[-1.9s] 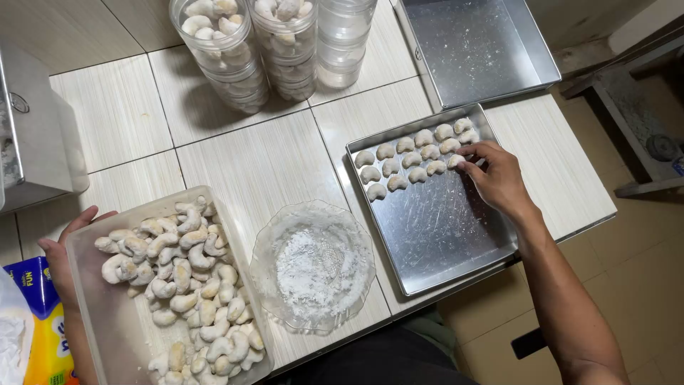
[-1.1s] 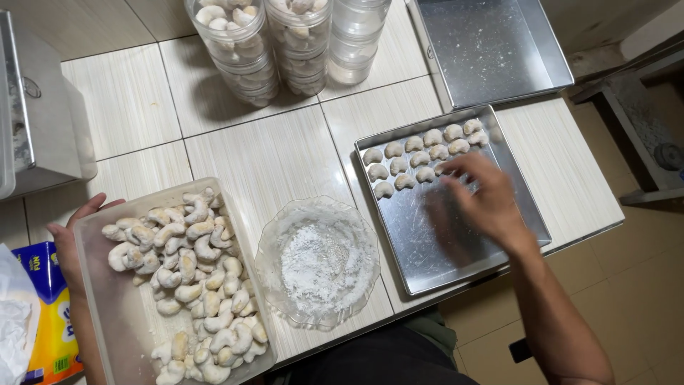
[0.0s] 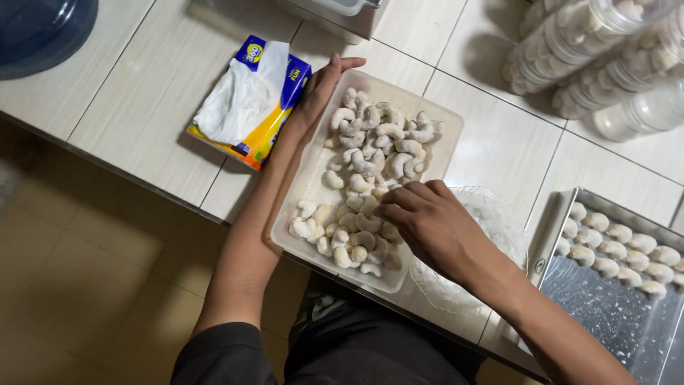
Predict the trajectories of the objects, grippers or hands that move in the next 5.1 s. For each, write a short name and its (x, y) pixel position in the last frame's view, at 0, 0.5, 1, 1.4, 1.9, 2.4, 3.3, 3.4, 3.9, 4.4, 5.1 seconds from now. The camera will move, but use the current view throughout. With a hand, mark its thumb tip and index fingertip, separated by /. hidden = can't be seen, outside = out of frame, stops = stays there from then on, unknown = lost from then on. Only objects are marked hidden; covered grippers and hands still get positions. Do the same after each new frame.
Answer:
sugar-coated crescent cookie: hidden hidden (378, 196) (456, 218) (466, 242) (459, 240) (446, 235) stops
right hand: (397, 220)/(375, 215) (381, 207)/(366, 215) (383, 204)/(370, 192) (456, 229)/(443, 205) (469, 255)/(471, 244) (451, 258)/(446, 248) (455, 246)/(448, 240) (451, 248)/(444, 241) (456, 260)/(451, 243) stops

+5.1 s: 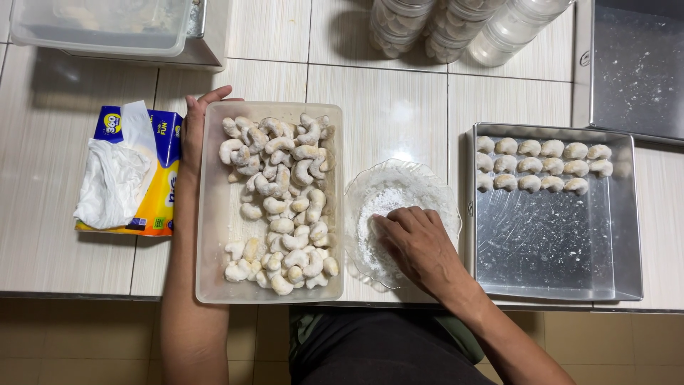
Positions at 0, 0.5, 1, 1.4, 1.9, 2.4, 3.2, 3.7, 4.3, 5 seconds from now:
sugar-coated crescent cookie: (373, 222) (371, 226) (376, 228) (375, 227) (372, 243) (377, 229) (381, 227) (391, 228) (400, 231) (409, 230)
right hand: (389, 242)/(379, 225) (384, 240)/(374, 228) (388, 233)/(381, 229) (386, 238)/(379, 228) (384, 247)/(377, 242) (389, 239)/(380, 229) (393, 239)/(385, 227) (395, 236)/(401, 237) (410, 242)/(398, 231) (411, 238)/(404, 226)

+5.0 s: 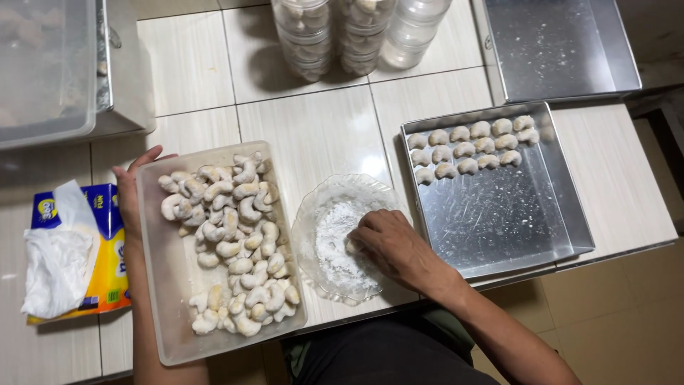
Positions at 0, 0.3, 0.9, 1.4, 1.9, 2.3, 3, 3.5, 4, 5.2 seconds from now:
sugar-coated crescent cookie: (352, 244) (348, 243) (354, 243) (532, 159) stops
left hand: (116, 168)/(159, 150) (114, 166)/(158, 150) (115, 165)/(159, 150) (120, 165)/(163, 152) (123, 165)/(163, 151) (123, 166)/(164, 154) (118, 169)/(161, 155) (130, 169)/(162, 152) (106, 174)/(151, 150) (110, 172)/(155, 150)
right hand: (365, 249)/(354, 239) (364, 240)/(356, 239) (363, 249)/(356, 236) (534, 166)/(540, 151) (543, 154)/(540, 161) (548, 159)/(540, 161) (543, 159)/(540, 145) (372, 259)/(374, 254) (258, 279)/(246, 282) (195, 316)/(179, 330)

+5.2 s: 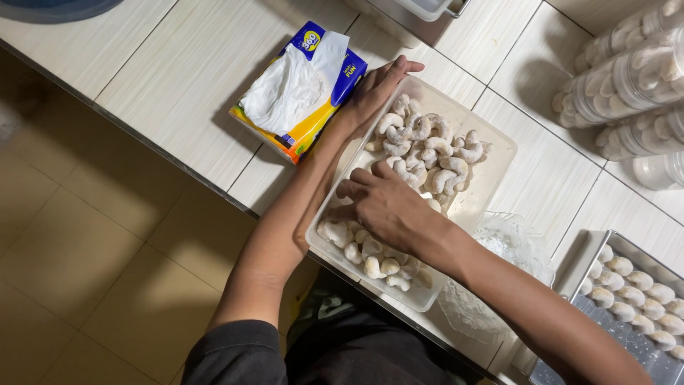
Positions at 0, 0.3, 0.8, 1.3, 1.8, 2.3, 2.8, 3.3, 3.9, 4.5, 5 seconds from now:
sugar-coated crescent cookie: hidden hidden hidden (482, 283) (466, 278) (469, 269) (472, 259) (475, 257) (473, 254) (468, 255) (467, 258)
right hand: (348, 223)/(324, 220) (356, 205)/(350, 207) (373, 206)/(364, 197) (487, 303)/(481, 286) (478, 299)/(473, 286) (492, 276)/(490, 263) (483, 277)/(482, 266) (491, 272)/(490, 261) (486, 270)/(484, 259) (481, 276)/(478, 257) (484, 276)/(482, 261)

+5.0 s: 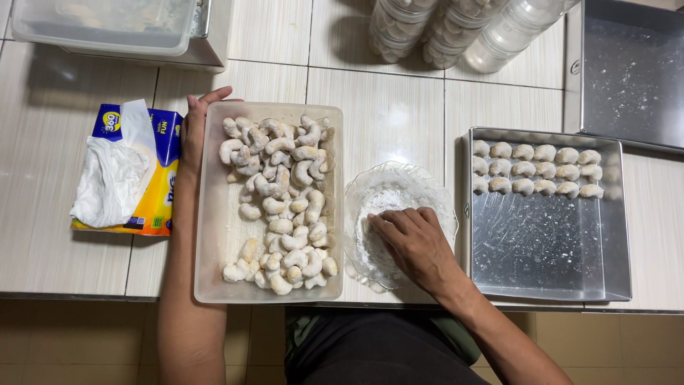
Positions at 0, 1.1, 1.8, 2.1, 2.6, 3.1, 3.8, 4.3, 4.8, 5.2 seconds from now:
sugar-coated crescent cookie: (370, 224) (380, 228) (379, 230) (373, 230) (385, 227) (390, 232) (394, 230) (392, 230) (390, 233) (459, 216)
right hand: (384, 233)/(374, 222) (388, 241)/(387, 232) (383, 242)/(376, 229) (386, 241)/(376, 231) (396, 235)/(400, 234) (395, 232)/(392, 231) (408, 239)/(402, 228) (396, 241)/(398, 230) (392, 243)/(394, 229) (456, 221)/(463, 210)

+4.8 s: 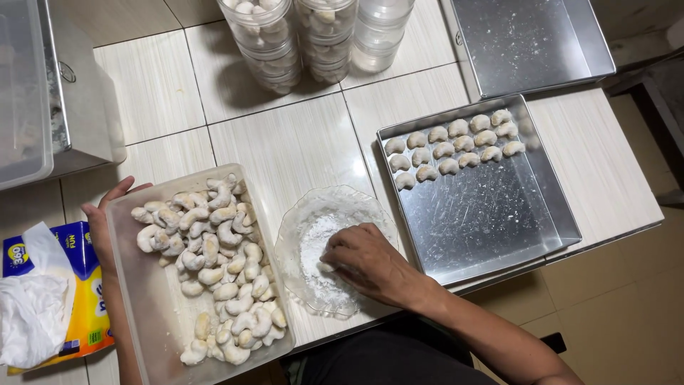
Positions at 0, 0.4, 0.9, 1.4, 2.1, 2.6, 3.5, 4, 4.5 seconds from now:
sugar-coated crescent cookie: (326, 265) (386, 225) (408, 196) (407, 197) (410, 202) stops
left hand: (83, 205)/(129, 182) (83, 204)/(129, 181) (84, 205)/(129, 181) (83, 203)/(129, 182) (82, 206)/(130, 180) (83, 209)/(124, 182) (72, 215)/(121, 184) (83, 200)/(124, 177) (84, 202)/(123, 180)
right hand: (327, 276)/(324, 262) (381, 233)/(383, 221) (411, 207)/(414, 192) (412, 208)/(409, 191) (344, 267)/(342, 261) (334, 270)/(334, 270) (208, 299)/(195, 288) (209, 293)/(202, 286) (201, 311)/(188, 293)

